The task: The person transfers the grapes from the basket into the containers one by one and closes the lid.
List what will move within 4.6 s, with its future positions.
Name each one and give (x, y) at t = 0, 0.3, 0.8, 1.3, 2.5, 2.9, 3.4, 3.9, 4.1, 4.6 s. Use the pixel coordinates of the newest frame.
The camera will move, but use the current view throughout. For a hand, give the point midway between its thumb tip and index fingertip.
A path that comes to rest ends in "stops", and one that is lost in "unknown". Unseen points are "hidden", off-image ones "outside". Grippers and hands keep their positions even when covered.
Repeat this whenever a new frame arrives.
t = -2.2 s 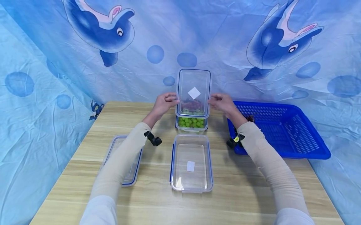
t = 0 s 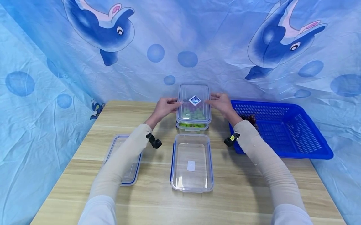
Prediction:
clear plastic lid with blue seal and diamond label: (194, 103) (194, 105) (193, 109) (193, 110) stops
left hand: (177, 100) (178, 103) (178, 108) (178, 109) (177, 111) (177, 111) (177, 111) (177, 111) (177, 111) (173, 107)
right hand: (205, 97) (205, 101) (203, 107) (201, 109) (203, 107) (202, 107) (206, 109) (202, 113) stops

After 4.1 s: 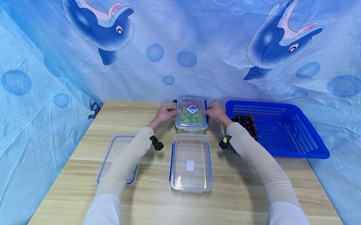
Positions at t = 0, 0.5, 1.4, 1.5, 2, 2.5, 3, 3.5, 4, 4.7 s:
left hand: (176, 111) (172, 107) (175, 111) (176, 111) (177, 113) (177, 111) (175, 106) (178, 126) (176, 156) (175, 175)
right hand: (200, 113) (200, 113) (201, 112) (200, 112) (201, 112) (200, 112) (206, 106) (214, 110) (227, 119) (253, 114)

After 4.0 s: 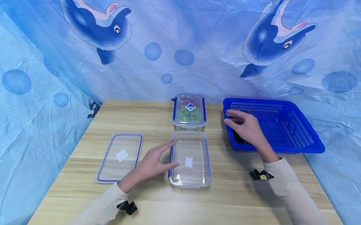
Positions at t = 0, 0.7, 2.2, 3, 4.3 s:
left hand: (174, 153) (173, 171) unknown
right hand: (224, 116) (249, 111) (244, 117) (244, 117) (249, 116)

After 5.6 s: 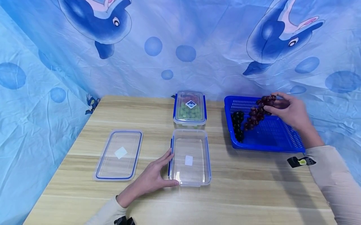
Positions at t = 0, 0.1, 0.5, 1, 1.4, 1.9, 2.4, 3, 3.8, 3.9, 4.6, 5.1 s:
bunch of dark red grapes: (258, 112) (259, 110) (251, 106) (225, 117) (206, 127) (191, 149) (183, 158) stops
right hand: (268, 100) (269, 97) (260, 93) (231, 103) (208, 116) (189, 139) (182, 144) (180, 137) (178, 143) (178, 145) (183, 138) (206, 124)

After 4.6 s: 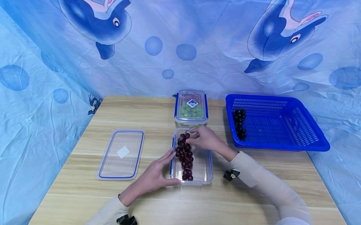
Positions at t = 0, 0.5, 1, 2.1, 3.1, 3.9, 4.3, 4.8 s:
right hand: (184, 137) (207, 123) (238, 106) (238, 114) (238, 117) (238, 118) (240, 116) (245, 113)

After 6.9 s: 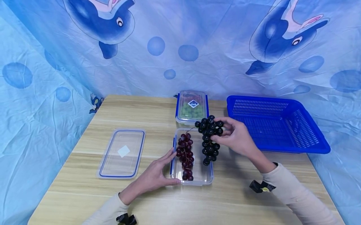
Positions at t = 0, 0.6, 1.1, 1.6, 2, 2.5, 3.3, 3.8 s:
bunch of black grapes: (210, 137) (200, 153) (202, 154) stops
right hand: (210, 130) (199, 147) (199, 145) (197, 145) (196, 146) (201, 137) (169, 137) (146, 147)

